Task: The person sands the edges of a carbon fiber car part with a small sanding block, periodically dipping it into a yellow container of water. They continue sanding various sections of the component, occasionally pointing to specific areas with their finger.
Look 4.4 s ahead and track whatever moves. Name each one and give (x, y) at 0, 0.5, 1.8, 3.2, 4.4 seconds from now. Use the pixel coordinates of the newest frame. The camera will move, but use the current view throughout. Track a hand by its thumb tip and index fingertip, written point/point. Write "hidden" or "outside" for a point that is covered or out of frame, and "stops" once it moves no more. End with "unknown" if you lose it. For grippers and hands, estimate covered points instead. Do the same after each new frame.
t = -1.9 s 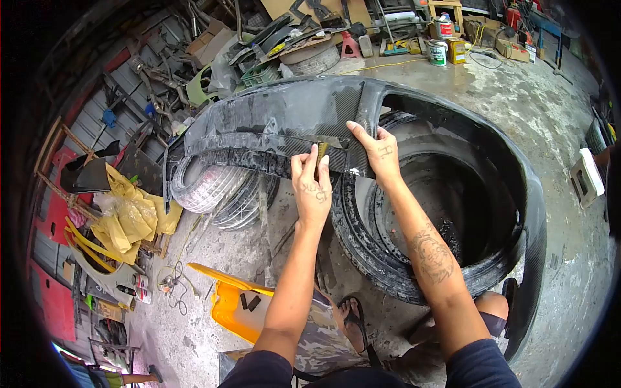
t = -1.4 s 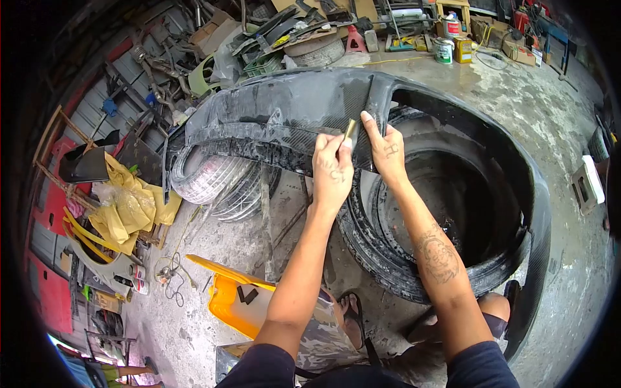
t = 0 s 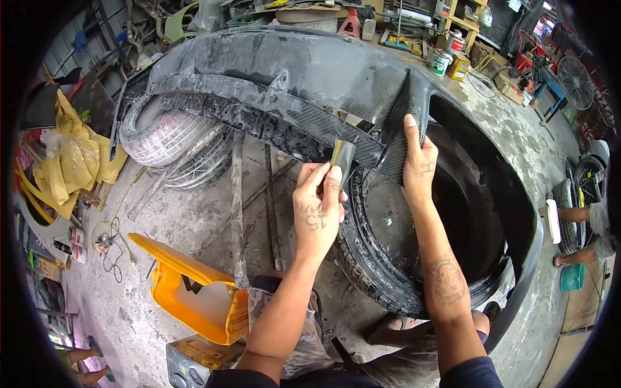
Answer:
small sanding block wrapped in sandpaper: (342, 157) (384, 142) (382, 145) (384, 146) (375, 164)
left hand: (337, 168)/(338, 163) (381, 149)/(376, 145) (378, 155)/(375, 152) (381, 153)/(376, 151) (366, 177)/(365, 169)

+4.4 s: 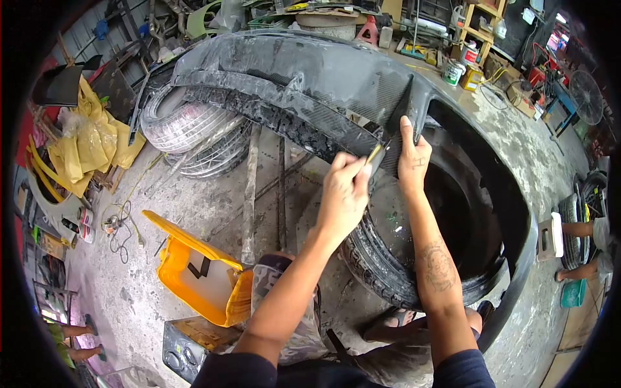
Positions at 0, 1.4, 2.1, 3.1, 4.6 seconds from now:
small sanding block wrapped in sandpaper: (376, 155) (381, 146) (344, 138) (356, 143) (347, 127)
left hand: (367, 166)/(367, 159) (378, 151)/(375, 139) (339, 148)/(332, 132) (348, 149)/(351, 145) (341, 135)/(342, 128)
right hand: (403, 117)/(395, 133) (403, 118)/(395, 132) (405, 115)/(397, 133) (411, 116)/(401, 130) (391, 177)/(387, 135)

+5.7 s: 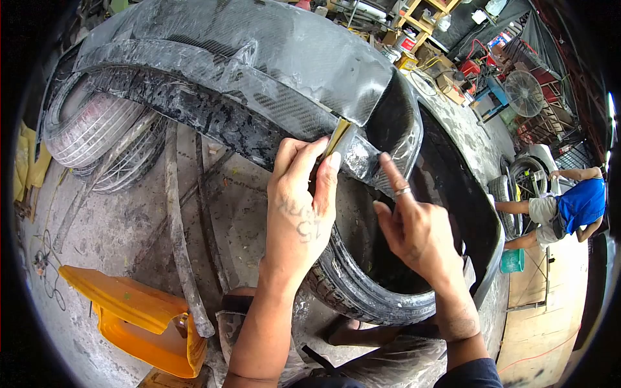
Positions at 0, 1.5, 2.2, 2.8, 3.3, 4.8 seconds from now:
small sanding block wrapped in sandpaper: (339, 140) (339, 140) (340, 162) (370, 154) (373, 147) (366, 143)
left hand: (334, 154)/(328, 140) (334, 158)/(327, 142) (341, 172)/(331, 146) (370, 169)/(355, 141) (378, 151)/(360, 135) (371, 154)/(355, 127)
right hand: (383, 207)/(393, 151) (394, 187)/(388, 152) (404, 121)/(382, 136) (407, 122)/(384, 139) (411, 124)/(383, 137) (415, 124)/(385, 140)

